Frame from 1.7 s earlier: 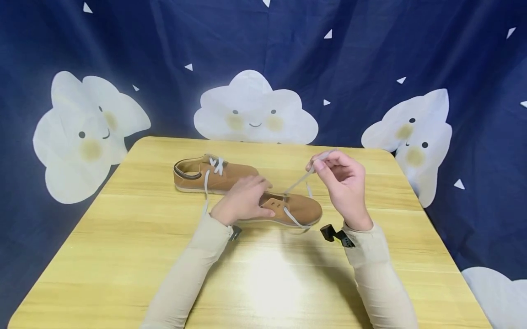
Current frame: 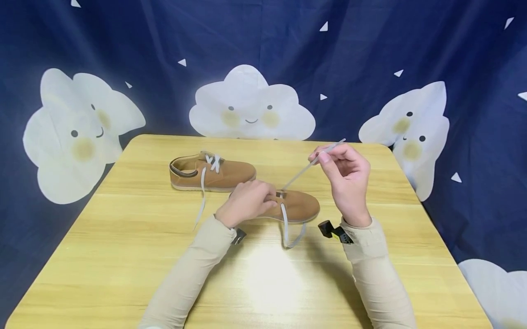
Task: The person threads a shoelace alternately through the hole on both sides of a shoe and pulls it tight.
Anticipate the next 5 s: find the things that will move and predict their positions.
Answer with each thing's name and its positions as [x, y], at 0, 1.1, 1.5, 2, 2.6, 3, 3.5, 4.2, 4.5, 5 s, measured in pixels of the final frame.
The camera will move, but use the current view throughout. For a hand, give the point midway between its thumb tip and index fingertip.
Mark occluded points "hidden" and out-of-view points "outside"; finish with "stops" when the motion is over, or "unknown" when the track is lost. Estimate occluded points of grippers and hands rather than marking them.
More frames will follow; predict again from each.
light gray shoelace: [295, 179] [289, 191] [287, 197] [284, 200] [283, 210] [283, 212] [283, 219] [282, 207] stops
left hand: [269, 206] [270, 207] [270, 208] [269, 208] [270, 209] [269, 208] [276, 209] [274, 199] [275, 196] [277, 183]
right hand: [320, 155] [310, 175] [296, 186] [289, 198] [287, 208] [284, 208] [278, 213] [293, 203] [304, 207] [303, 208]

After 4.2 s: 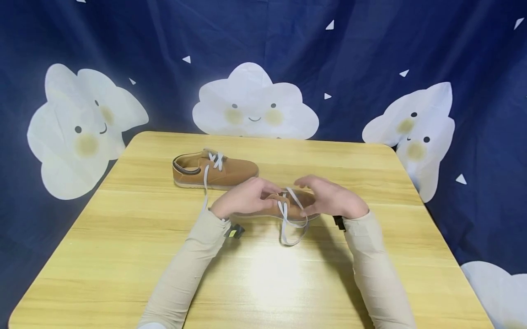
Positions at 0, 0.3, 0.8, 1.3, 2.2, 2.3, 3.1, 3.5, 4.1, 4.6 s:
left hand: [277, 198] [279, 195] [281, 183] [282, 175] [275, 167] [272, 165] [243, 157] [237, 162] [281, 204] [279, 201]
right hand: [296, 203] [307, 206] [306, 207] [306, 207] [307, 207] [306, 207] [306, 206] [305, 205] [285, 187] [284, 191]

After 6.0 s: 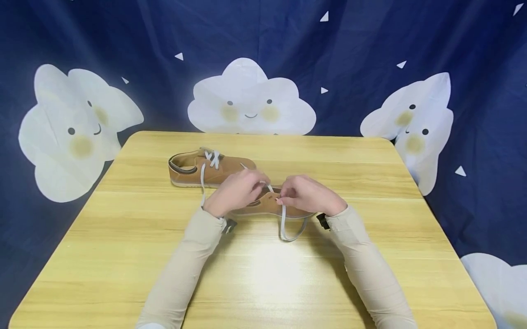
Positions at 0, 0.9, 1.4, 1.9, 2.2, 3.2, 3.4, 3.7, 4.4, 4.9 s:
light gray shoelace: [282, 207] [283, 207] [281, 199] [281, 198] [282, 198] [280, 208] [284, 207] [275, 187] [284, 187] [288, 183]
left hand: [266, 186] [263, 188] [259, 177] [256, 171] [258, 177] [274, 186] [279, 193] [278, 198] [278, 191] [280, 180]
right hand: [279, 205] [280, 203] [296, 195] [297, 200] [297, 201] [283, 216] [286, 208] [286, 189] [280, 179] [286, 168]

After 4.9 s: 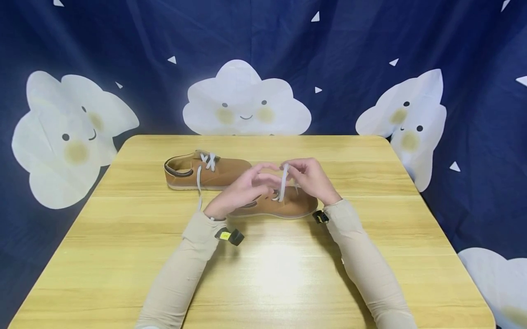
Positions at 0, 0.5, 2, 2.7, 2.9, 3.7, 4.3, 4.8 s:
light gray shoelace: [283, 183] [282, 185] [286, 196] [284, 197] [284, 197] [282, 198] [284, 200] [281, 196]
left hand: [275, 180] [278, 175] [268, 191] [265, 201] [269, 204] [278, 196] [275, 195] [269, 209]
right hand: [281, 168] [278, 169] [277, 175] [274, 181] [274, 182] [274, 180] [288, 190] [285, 184]

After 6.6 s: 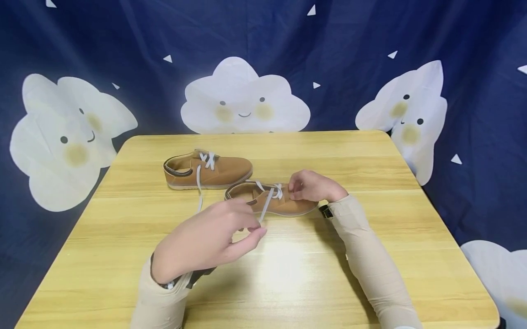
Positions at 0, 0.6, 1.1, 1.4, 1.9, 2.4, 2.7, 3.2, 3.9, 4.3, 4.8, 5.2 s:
left hand: [258, 238] [253, 236] [268, 196] [272, 189] [275, 187] [276, 185] [275, 185] [278, 191] [279, 191] [277, 191] [271, 200] [267, 195]
right hand: [289, 196] [285, 194] [280, 196] [280, 193] [279, 192] [279, 193] [277, 189] [281, 198] [284, 199] [282, 199] [283, 199] [291, 203]

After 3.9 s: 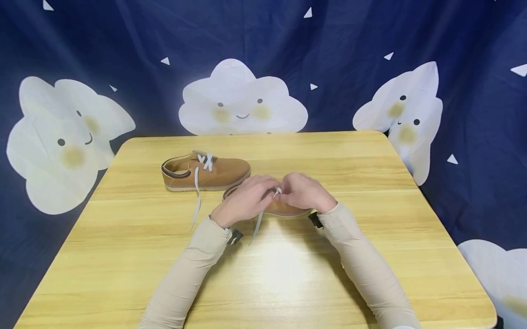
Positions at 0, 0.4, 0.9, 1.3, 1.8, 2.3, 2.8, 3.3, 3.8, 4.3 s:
light gray shoelace: [275, 193] [274, 192] [274, 193] [274, 193] [274, 192] [274, 193] [275, 193] [273, 193] [268, 193] [258, 185]
left hand: [277, 192] [275, 192] [269, 201] [265, 196] [266, 190] [272, 193] [268, 195] [268, 197] [265, 195] [255, 186]
right hand: [281, 200] [280, 200] [281, 200] [288, 204] [284, 203] [285, 200] [286, 206] [281, 199] [259, 209] [265, 188]

